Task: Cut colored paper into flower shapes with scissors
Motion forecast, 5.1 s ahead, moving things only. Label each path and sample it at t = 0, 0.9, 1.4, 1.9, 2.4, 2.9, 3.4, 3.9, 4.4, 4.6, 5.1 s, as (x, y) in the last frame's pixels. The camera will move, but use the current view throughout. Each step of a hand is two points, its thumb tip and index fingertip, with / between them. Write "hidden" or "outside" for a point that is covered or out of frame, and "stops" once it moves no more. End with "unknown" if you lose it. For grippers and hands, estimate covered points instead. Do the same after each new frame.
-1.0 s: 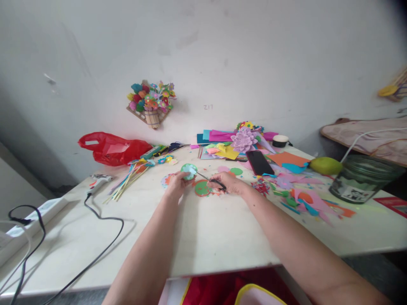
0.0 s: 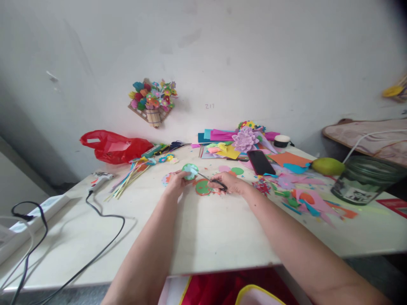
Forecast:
light blue paper flower with green circle: (190, 172) (191, 171) (191, 172) (193, 171) (195, 171) (195, 171) (196, 171) stops
left hand: (190, 173)/(189, 172) (191, 173)/(190, 171) (190, 173)/(189, 168) (193, 172)/(191, 170) (194, 172)/(193, 170) (194, 172)/(194, 169) (196, 172)/(195, 170) (197, 173)/(196, 170) (199, 172)/(197, 170) stops

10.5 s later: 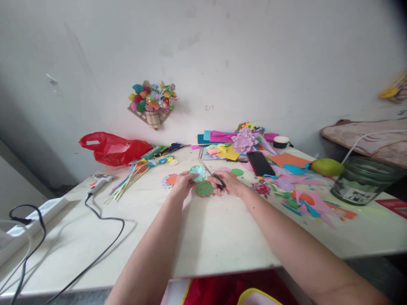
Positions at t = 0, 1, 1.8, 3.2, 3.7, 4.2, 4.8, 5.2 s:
light blue paper flower with green circle: (198, 174) (206, 182) (193, 167) stops
left hand: (198, 175)/(197, 172) (207, 185)/(205, 184) (193, 170)/(188, 173) (195, 168)/(192, 170) (195, 169)/(193, 170) (196, 169)/(193, 171) (194, 169)/(190, 171) (193, 169)/(189, 170)
right hand: (207, 179)/(212, 183) (211, 182)/(209, 174) (206, 180)/(209, 183) (200, 177)/(202, 183) (200, 177)/(202, 182) (199, 177)/(203, 182) (198, 181)/(203, 184) (199, 183)/(202, 183)

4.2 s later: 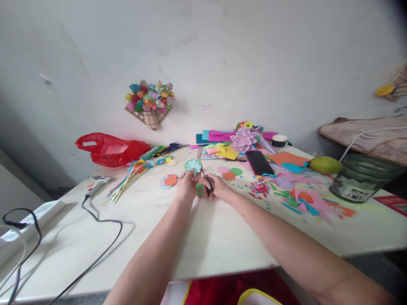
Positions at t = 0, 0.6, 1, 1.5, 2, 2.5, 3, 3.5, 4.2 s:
right hand: (198, 177)/(201, 182) (197, 181)/(202, 184) (198, 183)/(201, 183) (198, 184)/(201, 184) stops

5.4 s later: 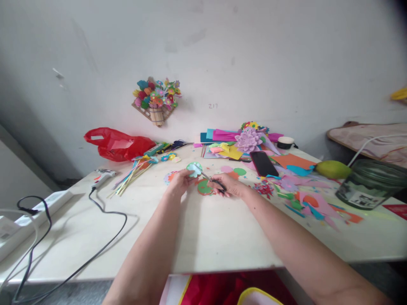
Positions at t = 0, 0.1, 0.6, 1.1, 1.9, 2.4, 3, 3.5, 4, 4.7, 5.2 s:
right hand: (207, 186)/(213, 188) (206, 187)/(213, 189) (206, 188)/(213, 189) (206, 187)/(211, 187) (208, 182)/(209, 182) stops

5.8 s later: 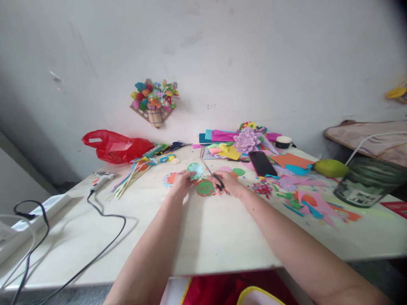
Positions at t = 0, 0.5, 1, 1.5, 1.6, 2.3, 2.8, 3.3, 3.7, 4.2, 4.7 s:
light blue paper flower with green circle: (195, 171) (196, 171) (197, 171) (197, 171) (197, 171) (197, 171) (207, 180) (208, 180) (206, 175) (198, 170) (195, 167)
left hand: (195, 173)/(192, 171) (197, 172)/(193, 172) (198, 172)/(193, 173) (198, 172)/(194, 173) (197, 172)/(193, 172) (198, 172)/(194, 173) (209, 182)/(204, 180) (209, 182)/(204, 181) (205, 176)/(200, 177) (198, 172)/(192, 174) (196, 169)/(189, 173)
right hand: (205, 179)/(213, 183) (203, 180)/(209, 184) (203, 180)/(209, 183) (204, 180)/(209, 182) (204, 180)/(209, 180) (205, 179)/(209, 178) (210, 179)/(212, 171) (211, 180)/(212, 172) (211, 176)/(214, 170) (210, 175)/(213, 178) (206, 178)/(210, 182)

